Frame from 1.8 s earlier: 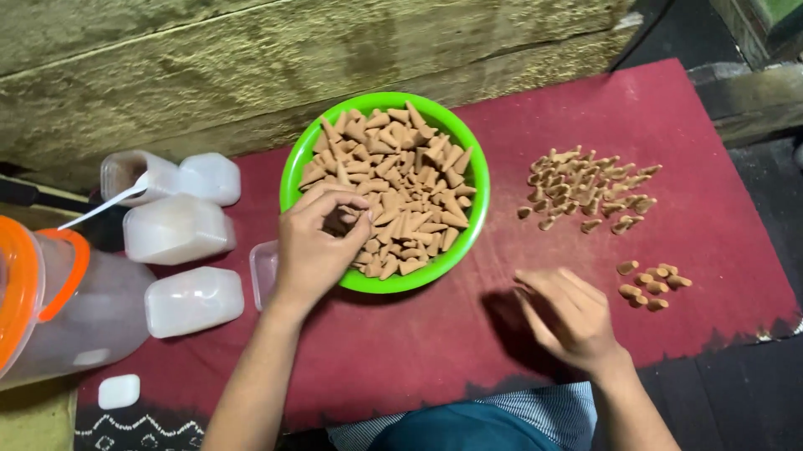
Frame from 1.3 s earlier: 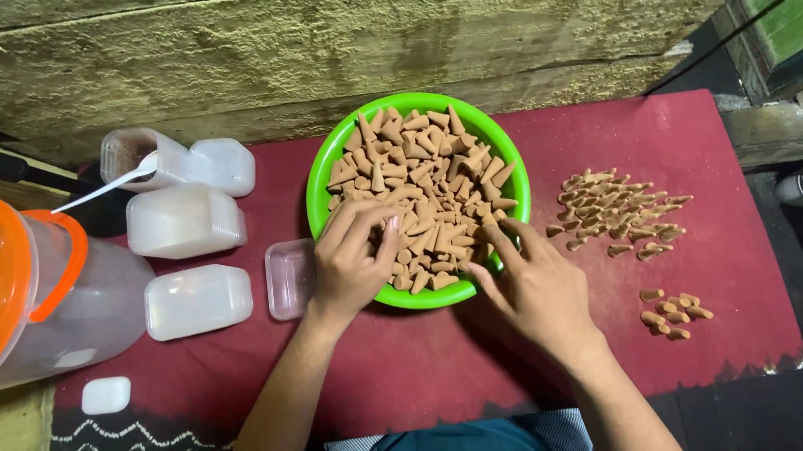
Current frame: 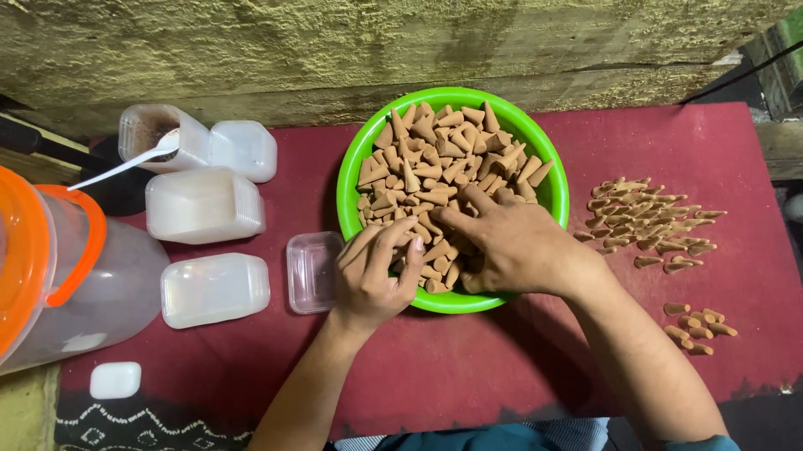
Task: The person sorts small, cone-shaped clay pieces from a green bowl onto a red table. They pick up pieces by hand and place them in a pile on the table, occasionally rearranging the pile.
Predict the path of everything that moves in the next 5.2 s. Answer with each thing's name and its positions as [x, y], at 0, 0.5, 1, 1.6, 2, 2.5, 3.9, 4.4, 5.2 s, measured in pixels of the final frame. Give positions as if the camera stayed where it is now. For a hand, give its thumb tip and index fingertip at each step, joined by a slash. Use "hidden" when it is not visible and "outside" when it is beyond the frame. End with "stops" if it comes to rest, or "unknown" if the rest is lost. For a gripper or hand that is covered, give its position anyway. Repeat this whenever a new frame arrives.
small clay cone: hidden hidden hidden hidden hidden hidden hidden [529, 270] [729, 337]
handful of clay cones: hidden hidden hidden [473, 161] [456, 142] hidden hidden hidden hidden
left hand: [416, 235]/[414, 220] [418, 235]/[417, 219] [421, 236]/[421, 220] [423, 236]/[423, 223] [421, 236]/[419, 221] [421, 236]/[419, 221] [422, 239]/[426, 227] [434, 240]/[438, 227] [413, 234]/[404, 219]
right hand: [467, 281]/[448, 220] [467, 288]/[444, 223] [461, 287]/[441, 230] [460, 191]/[457, 151] [445, 173]/[432, 123] [486, 186]/[481, 150] [442, 176]/[448, 168] [534, 280]/[540, 272] [728, 344]/[730, 337]

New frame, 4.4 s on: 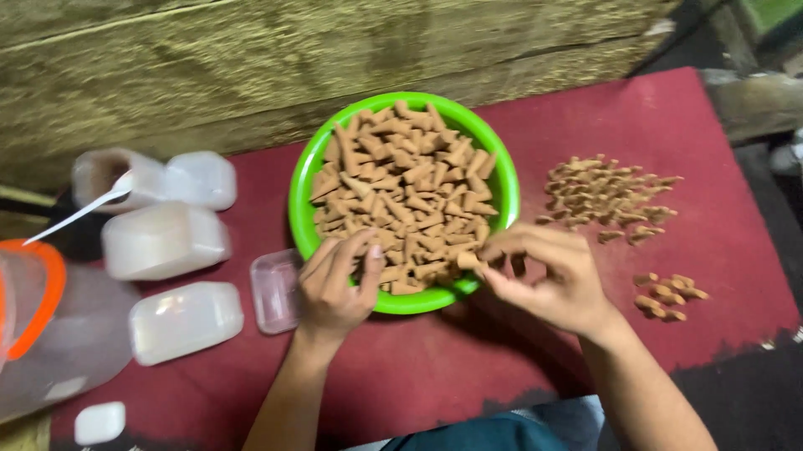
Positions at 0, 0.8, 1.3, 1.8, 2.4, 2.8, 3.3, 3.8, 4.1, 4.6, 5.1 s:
small clay cone: [468, 261] [658, 297] [647, 294] [638, 291] stops
left hand: [375, 243]/[376, 230] [361, 239]/[353, 226] [375, 243]/[381, 238] [360, 242]/[359, 227] [354, 245]/[350, 227] [359, 244]/[357, 229] [369, 248]/[367, 232] stops
right hand: [476, 270]/[478, 260] [686, 306]/[686, 299] [618, 304]/[631, 292] [413, 285]/[410, 230] [419, 280]/[404, 230] [419, 279]/[396, 230] [426, 255]/[410, 224] [432, 202]/[423, 192] [423, 171]/[410, 153] [409, 273]/[397, 218] [420, 264]/[393, 227]

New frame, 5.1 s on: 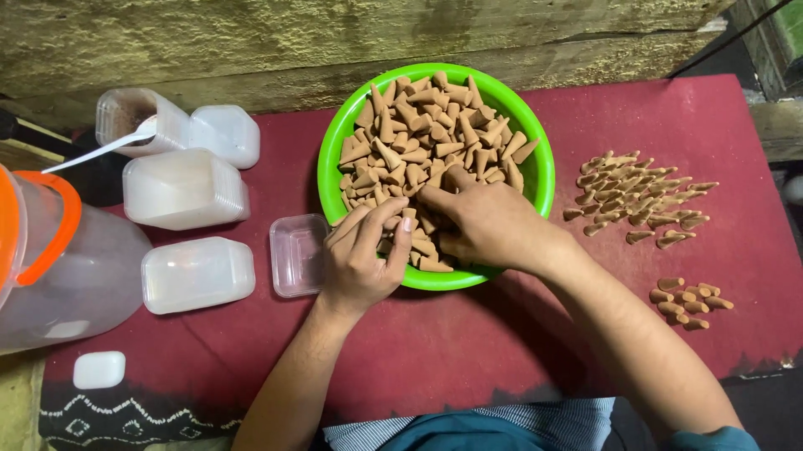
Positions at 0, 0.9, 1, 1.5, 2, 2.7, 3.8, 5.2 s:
small clay cone: hidden hidden hidden hidden hidden [675, 286] [652, 275] [652, 275]
left hand: [408, 215]/[409, 199] [408, 217]/[405, 199] [406, 218]/[403, 200] [410, 213]/[411, 200] [413, 216]/[416, 200] [405, 217]/[402, 201] [492, 239]/[500, 232] [539, 270]/[542, 244]
right hand: [448, 241]/[425, 201] [455, 126]/[463, 119] [453, 130]/[458, 106] [468, 231]/[477, 212] [473, 225]/[476, 214] [689, 295]/[691, 282] [534, 223]/[526, 216] [546, 274]/[560, 244]

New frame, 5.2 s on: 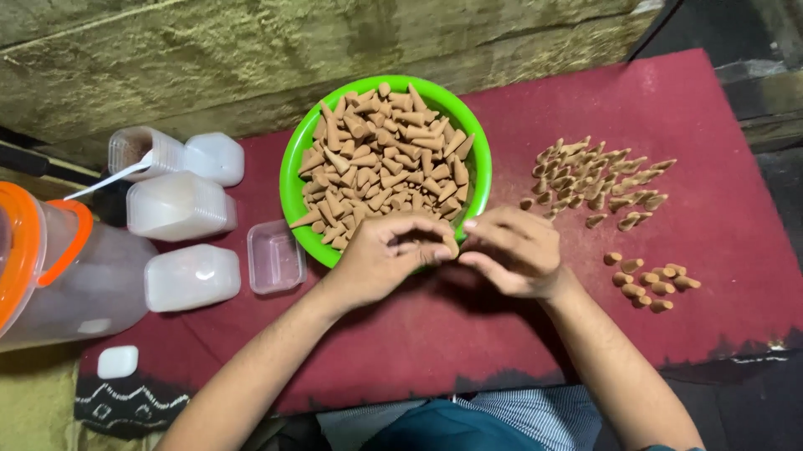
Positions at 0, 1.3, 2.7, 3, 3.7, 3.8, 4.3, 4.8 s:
small clay cone: [452, 249] [606, 272] [613, 272] stops
small clay cone: hidden hidden hidden hidden hidden hidden [526, 308] [656, 326]
left hand: [451, 252]/[455, 229] [409, 237]/[416, 220] [402, 222]/[446, 211] [436, 213]/[462, 203] [445, 212]/[458, 213] [451, 219]/[457, 211] [523, 315]/[521, 305] [533, 325]/[532, 321]
right hand: [460, 257]/[461, 227] [606, 280]/[610, 280] [548, 299]/[548, 294] [546, 299]/[547, 294] [551, 299]/[551, 293] [552, 298]/[551, 293] [535, 320]/[536, 306] [669, 324]/[667, 318]

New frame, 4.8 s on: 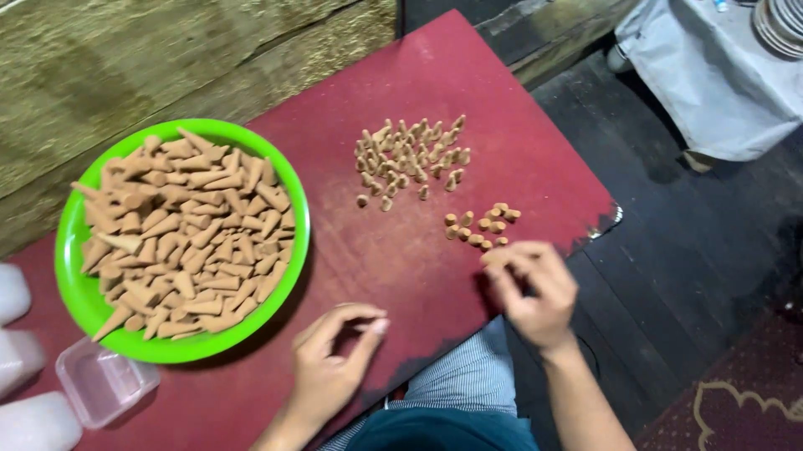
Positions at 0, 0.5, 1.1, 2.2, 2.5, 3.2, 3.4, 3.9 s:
small clay cone: [493, 266] [514, 231] [520, 228] stops
left hand: [382, 322]/[381, 318] [244, 355]/[231, 349] [198, 355]/[203, 345] [189, 368]/[180, 356] [192, 368]/[171, 356] [258, 288]/[255, 253] [277, 298]/[279, 259] [248, 276]/[241, 264]
right hand: [493, 263]/[490, 258] [514, 239]/[526, 224] [401, 296]/[397, 292] [328, 315]/[273, 286] [308, 301]/[264, 287] [306, 277]/[276, 208] [323, 269]/[326, 168] [320, 257]/[322, 164]

